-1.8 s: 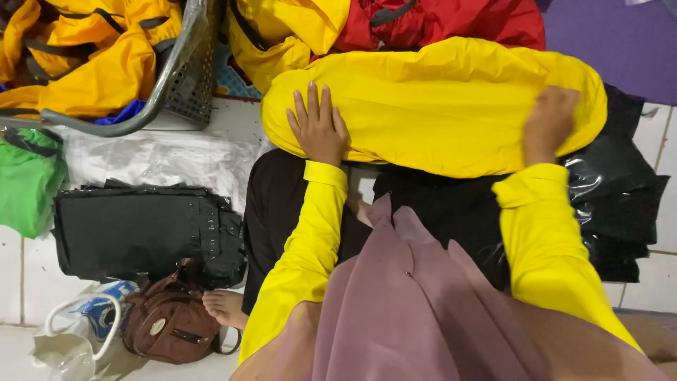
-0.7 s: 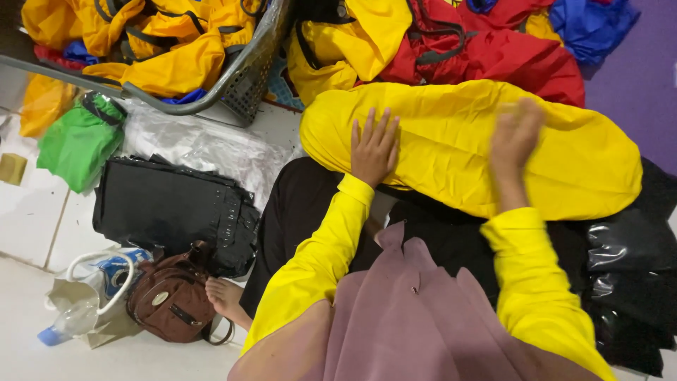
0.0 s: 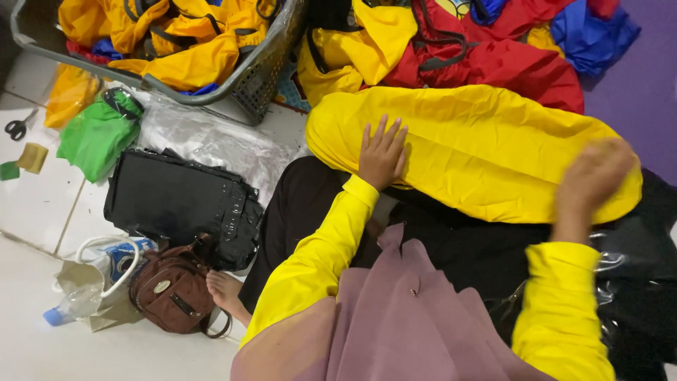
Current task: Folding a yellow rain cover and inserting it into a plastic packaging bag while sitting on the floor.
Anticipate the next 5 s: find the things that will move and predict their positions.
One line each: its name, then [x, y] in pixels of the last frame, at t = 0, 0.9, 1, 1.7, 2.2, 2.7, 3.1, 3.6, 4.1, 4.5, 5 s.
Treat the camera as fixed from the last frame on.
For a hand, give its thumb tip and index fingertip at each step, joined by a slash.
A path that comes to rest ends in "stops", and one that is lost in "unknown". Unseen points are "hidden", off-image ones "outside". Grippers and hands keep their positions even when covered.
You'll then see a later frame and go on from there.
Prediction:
yellow sponge: hidden hidden hidden [416, 139] [653, 147] [509, 100] [480, 122] [444, 149] [407, 176] hidden hidden
left hand: [406, 147]/[407, 127] [427, 179]/[419, 133] [426, 180]/[418, 133] [427, 179]/[416, 132] [396, 133]/[378, 107] [398, 139]/[380, 107] [383, 127]/[368, 108] [359, 120]/[344, 104] [309, 122]/[318, 125] [308, 121]/[319, 128] [295, 110]/[299, 118]
right hand: [591, 155]/[603, 147] [446, 157]/[449, 146] [425, 161]/[425, 153] [415, 149]/[415, 139] [650, 151]/[665, 143] [506, 103]/[509, 105] [554, 122]/[563, 112] [540, 164]/[539, 164] [415, 177]/[417, 167] [629, 205]/[638, 205] [471, 162]/[470, 154]

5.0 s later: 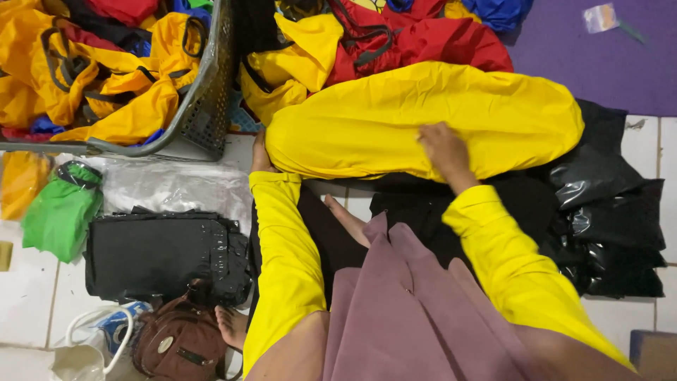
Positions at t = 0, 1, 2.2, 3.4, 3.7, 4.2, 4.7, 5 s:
yellow rain cover with black trim: [425, 120] [435, 123] [439, 135] [425, 135] [425, 135] [429, 139] [429, 140] [431, 135]
left hand: [242, 136]/[250, 143] [243, 141]/[245, 143] [399, 187]/[400, 189] [402, 201]/[401, 202] [404, 195]/[402, 196] [402, 197]/[400, 199] [403, 200]/[403, 199] [302, 149]/[293, 143]
right hand: [423, 138]/[421, 131] [533, 144]/[537, 140] [472, 156]/[468, 152] [419, 165]/[413, 160] [540, 100]/[548, 97] [472, 108]/[470, 105] [473, 157]/[475, 153] [532, 139]/[540, 135]

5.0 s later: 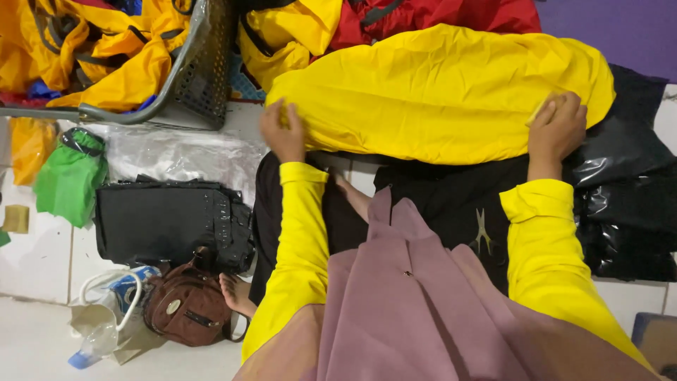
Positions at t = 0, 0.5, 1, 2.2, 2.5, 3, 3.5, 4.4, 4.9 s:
yellow rain cover with black trim: [439, 95] [438, 94] [442, 95] [465, 87] [465, 91] [513, 85] [451, 104] [450, 101] [463, 100]
yellow sponge: [541, 109] [541, 107] [543, 107] [549, 102] [552, 107] [591, 95] [635, 82] hidden hidden
left hand: [299, 110]/[290, 104] [252, 106]/[263, 117] [259, 95]/[253, 114] [317, 66]/[299, 83] [372, 99]/[353, 70] [386, 104]/[384, 102] [330, 65]/[313, 47] [301, 111]/[298, 118] [259, 124]/[273, 117]

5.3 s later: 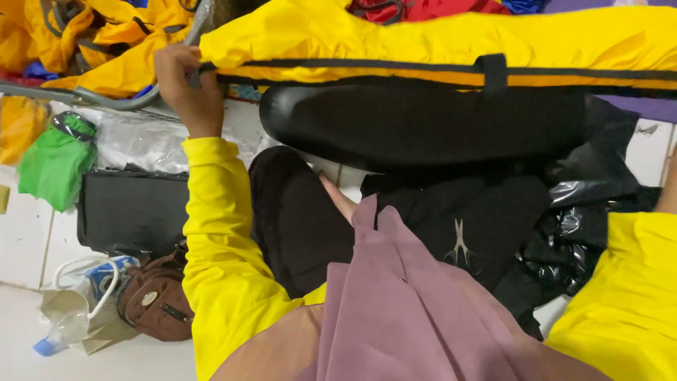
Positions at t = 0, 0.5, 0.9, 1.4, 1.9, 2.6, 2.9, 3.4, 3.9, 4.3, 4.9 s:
yellow rain cover with black trim: [444, 48] [420, 89] [416, 88] [412, 90] [404, 92] [405, 94] [408, 93] [408, 98] [412, 96] stops
yellow sponge: hidden [608, 183] [554, 143] [489, 94] [455, 82] [469, 58] [396, 112] [360, 105] [356, 69] [370, 29] [364, 72]
left hand: [192, 59]/[196, 66] [267, 146]/[236, 95] [457, 161]/[466, 126] [456, 161]/[465, 129] [455, 158]/[462, 126] [397, 159]/[403, 120] [408, 162]/[404, 125] [402, 165]/[401, 130] [367, 114]/[357, 91] [361, 115]/[323, 73] [334, 106]/[289, 73]

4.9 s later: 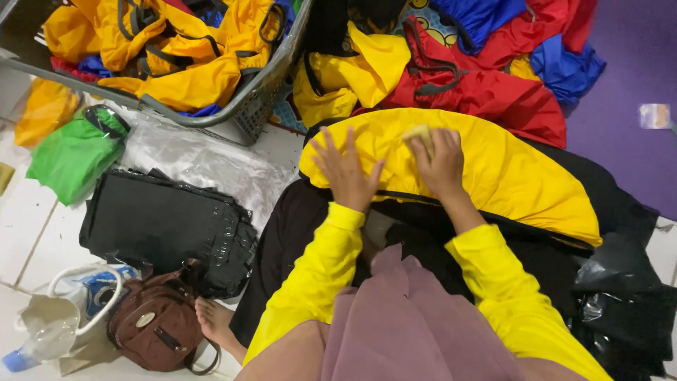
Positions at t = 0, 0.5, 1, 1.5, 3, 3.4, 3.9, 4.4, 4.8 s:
yellow rain cover with black trim: [457, 169] [455, 166] [489, 170] [497, 168] [494, 171] [482, 171] [477, 159] [462, 159] [456, 157]
yellow sponge: [418, 138] [426, 188] [439, 184] [485, 175] [591, 217] [564, 225] [480, 180] [543, 182] [544, 166]
left hand: [383, 162]/[349, 126] [334, 170]/[310, 156] [418, 164]/[412, 144] [456, 194]/[464, 168] [436, 201]/[435, 165] [453, 219]/[468, 193] [460, 225]/[480, 201] [467, 219]/[474, 193] [467, 223]/[464, 197]
right hand: [413, 140]/[426, 143] [425, 192]/[437, 185] [434, 186]/[441, 185] [485, 179]/[487, 168] [589, 213]/[595, 228] [561, 218]/[567, 225] [483, 184]/[491, 184] [553, 181]/[550, 172] [542, 178]/[553, 177]

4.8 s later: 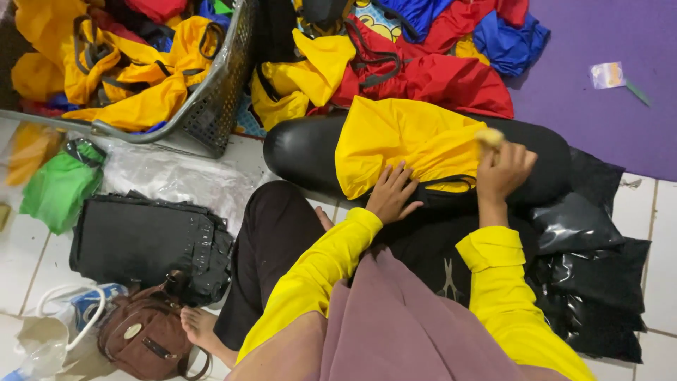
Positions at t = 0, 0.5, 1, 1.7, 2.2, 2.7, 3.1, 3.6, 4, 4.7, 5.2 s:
yellow rain cover with black trim: [407, 143] [416, 145] [403, 145] [378, 141] [377, 145] [384, 156] [391, 149] [420, 170] [400, 165] [401, 168] [394, 150]
yellow sponge: [490, 140] [490, 174] [452, 168] [361, 160] [396, 141] [441, 155] [439, 185] [523, 204] [425, 177] [501, 138] [376, 171]
left hand: [426, 204]/[420, 180] [434, 208]/[422, 180] [439, 222]/[411, 172] [365, 163]/[347, 139] [367, 170]/[350, 144] [364, 163]/[323, 139] [396, 160]/[395, 150] [452, 242]/[460, 204] [429, 215]/[414, 194] [410, 224]/[412, 198] [370, 200]/[354, 164]
right hand: [491, 152]/[498, 149] [487, 172]/[500, 172] [449, 166]/[452, 159] [350, 169]/[356, 160] [389, 146]/[395, 150] [438, 154]/[448, 166] [444, 186]/[436, 177] [537, 202]/[517, 187] [431, 178]/[429, 158] [510, 138]/[506, 127] [375, 180]/[381, 166]

